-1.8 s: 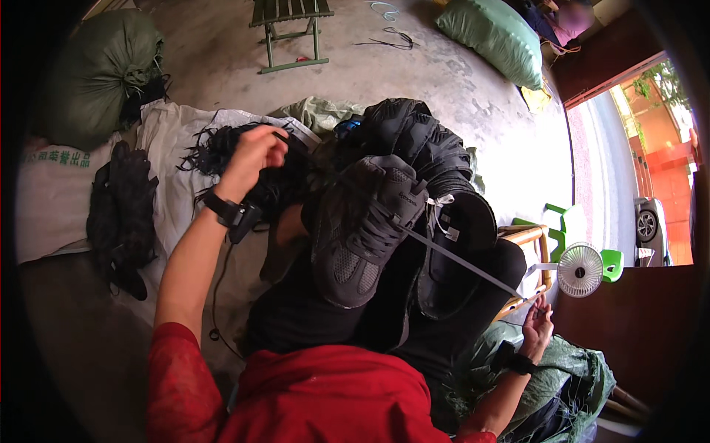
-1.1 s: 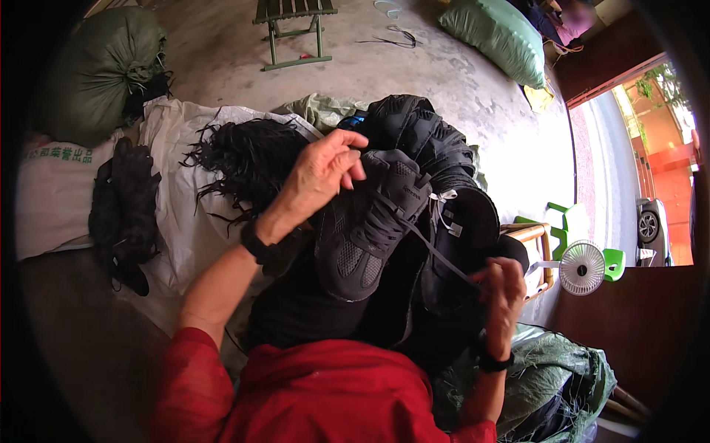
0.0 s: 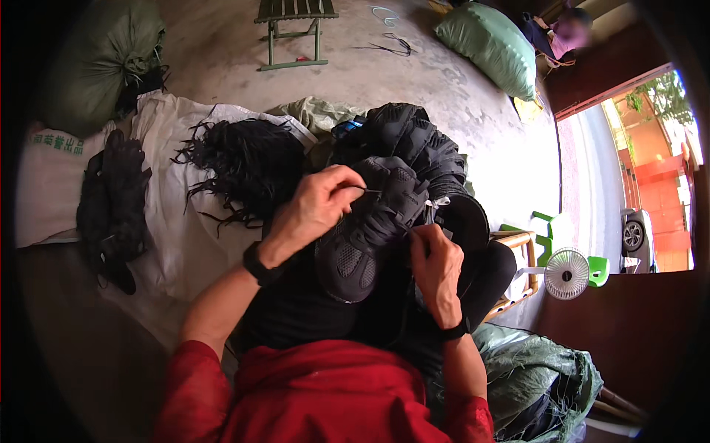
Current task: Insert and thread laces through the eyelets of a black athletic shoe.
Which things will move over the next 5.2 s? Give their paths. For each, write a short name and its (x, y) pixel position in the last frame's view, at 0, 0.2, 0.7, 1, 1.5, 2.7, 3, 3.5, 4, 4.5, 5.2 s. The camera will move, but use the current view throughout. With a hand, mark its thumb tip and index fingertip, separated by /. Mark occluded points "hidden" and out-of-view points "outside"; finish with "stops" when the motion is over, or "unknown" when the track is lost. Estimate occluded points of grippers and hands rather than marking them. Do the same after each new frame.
black mesh athletic shoe: (369, 229) (369, 231) (369, 229) (367, 228) (371, 227) (372, 227) (368, 227) (359, 225) (362, 239) (360, 237) (371, 245)
black shoelace: (388, 217) (387, 219) (387, 218) (387, 217) (389, 216) (397, 213) (396, 213) (385, 226) (395, 232) (391, 223) (390, 230)
left hand: (352, 189)/(356, 185) (369, 196)/(366, 194) (368, 190)/(373, 185) (367, 191)/(369, 181) (369, 192)/(367, 190) (368, 197)/(369, 195) (371, 196)/(368, 193) (366, 178)/(365, 175) (409, 184)/(410, 179) (372, 202)/(372, 199) (379, 213)/(375, 208)
right hand: (412, 232)/(416, 234) (415, 229)/(420, 228) (412, 230)/(411, 237) (411, 231)/(411, 238) (412, 231)/(412, 236) (413, 230)/(413, 237) (429, 217)/(442, 207) (411, 188)/(409, 171) (412, 197)/(418, 168) (410, 213)/(410, 202) (399, 216)/(398, 210)

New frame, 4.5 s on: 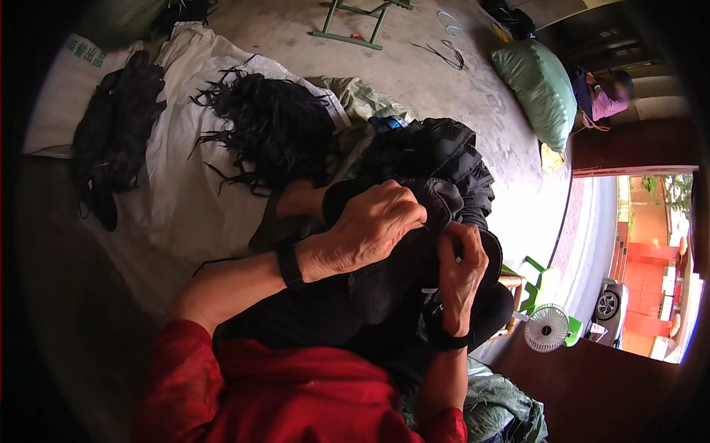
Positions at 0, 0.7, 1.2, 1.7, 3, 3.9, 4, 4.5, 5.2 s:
black mesh athletic shoe: (399, 257) (402, 263) (400, 249) (398, 248) (387, 255) (385, 237) (399, 245) (403, 250) (405, 251)
black shoelace: (424, 246) (422, 253) (422, 246) (415, 243) (438, 243) (501, 253) (501, 270) (442, 246) (429, 239)
left hand: (413, 220)/(418, 219) (420, 234)/(418, 228) (412, 225)/(431, 225) (413, 225)/(432, 218) (424, 251)/(424, 249) (426, 259)/(428, 245) (425, 261)/(434, 244) (410, 219)/(441, 217) (406, 223)/(442, 212)
right hand: (441, 239)/(447, 229) (433, 240)/(434, 235) (441, 264)/(449, 248) (430, 261)/(429, 250) (460, 234)/(451, 232) (603, 285)/(599, 275) (640, 346)/(645, 339) (522, 299)/(522, 290) (489, 247)/(489, 232)

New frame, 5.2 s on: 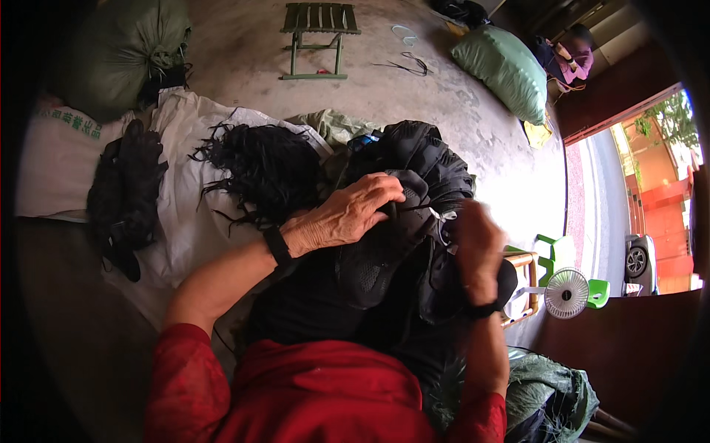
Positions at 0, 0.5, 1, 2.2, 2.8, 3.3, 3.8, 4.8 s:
black shoelace: (408, 227) (437, 230) (435, 234) (418, 238) (425, 239) (450, 227) (511, 251) (399, 219)
left hand: (380, 217)/(404, 197) (386, 214)/(410, 197) (384, 209)/(414, 201) (392, 219)/(400, 210) (401, 223)/(396, 220) (411, 198)/(418, 193) (425, 246)/(430, 234) (291, 40)/(298, 51)
right hand: (467, 220)/(461, 206) (595, 314)/(596, 302) (597, 295)/(598, 278) (539, 262)/(537, 254) (565, 264)/(562, 260) (625, 286)/(627, 281) unknown

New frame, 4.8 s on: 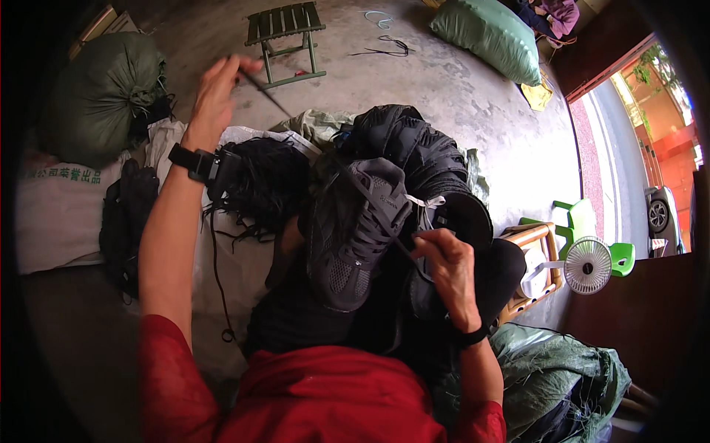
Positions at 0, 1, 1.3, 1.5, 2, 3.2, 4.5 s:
black mesh athletic shoe: (355, 233) (356, 237) (359, 236) (358, 237) (356, 238) (361, 252) (362, 234)
black shoelace: (375, 216) (371, 223) (371, 223) (373, 224) (373, 225) (413, 217) (398, 220)
left hand: (235, 59)/(247, 67) (345, 189)/(344, 185) (350, 196)/(348, 192) (353, 196)/(351, 193) (361, 199)/(363, 194) (390, 229)/(388, 227) (366, 204)/(389, 183)
right hand: (422, 242)/(418, 238) (406, 228)/(410, 226) (408, 233)/(406, 239) (407, 232)/(407, 238) (406, 231)/(413, 219) (421, 214)/(412, 210) (550, 227)/(555, 210)

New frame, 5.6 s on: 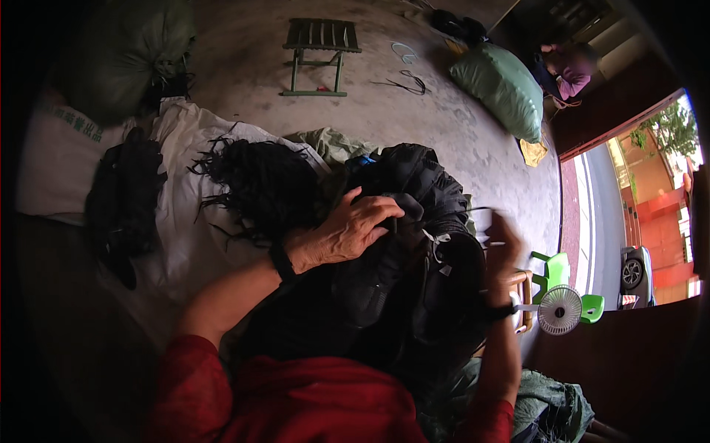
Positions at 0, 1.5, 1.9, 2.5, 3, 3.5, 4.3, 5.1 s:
black shoelace: (402, 246) (406, 230) (393, 238) (393, 245) (392, 247) (394, 253) (395, 251) (402, 259)
left hand: (379, 233)/(401, 215) (258, 75)/(267, 78) (218, 114)/(229, 118) (372, 199)/(377, 194) (381, 211)/(380, 207) (385, 217)/(388, 216) (383, 225)/(385, 222) (381, 241)/(384, 240)
right hand: (487, 229)/(486, 216) (467, 278)/(461, 272) (421, 258)/(416, 256) (421, 257)/(415, 260) (423, 249)/(423, 252) (418, 250)/(419, 255) (417, 253)/(418, 257) (424, 258)/(427, 263)

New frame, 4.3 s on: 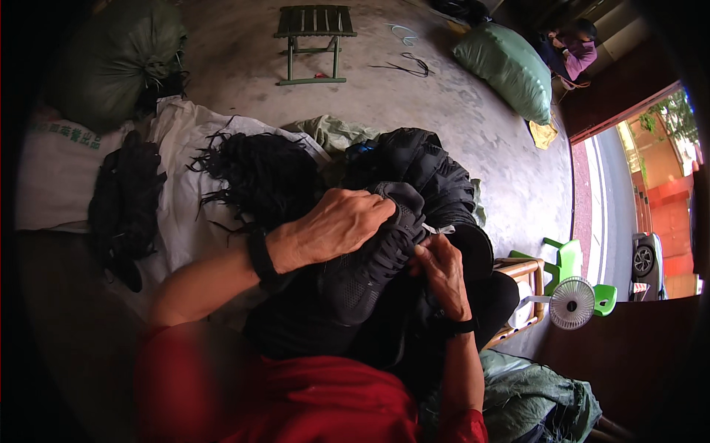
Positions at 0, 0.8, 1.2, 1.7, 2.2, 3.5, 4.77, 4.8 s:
black mesh athletic shoe: (372, 257) (379, 257) (382, 261) (386, 248) (392, 247) (393, 259) (385, 258) (385, 258)
black shoelace: (393, 246) (400, 254) (403, 254) (416, 255) (418, 269) (410, 285) (399, 250) (403, 251)
left hand: (378, 219)/(378, 215) (375, 237)/(378, 236) (383, 226)/(382, 223) (396, 265)/(399, 258) (385, 290)/(386, 289) (387, 318)/(388, 315) (372, 256)/(371, 252) (374, 254)/(372, 249)
right hand: (417, 246)/(419, 251) (425, 252)/(428, 257) (424, 255)/(427, 259) (428, 254)/(429, 260) (443, 245)/(444, 265) (431, 235)/(425, 214) (456, 262)/(453, 253) (461, 264)/(457, 254)

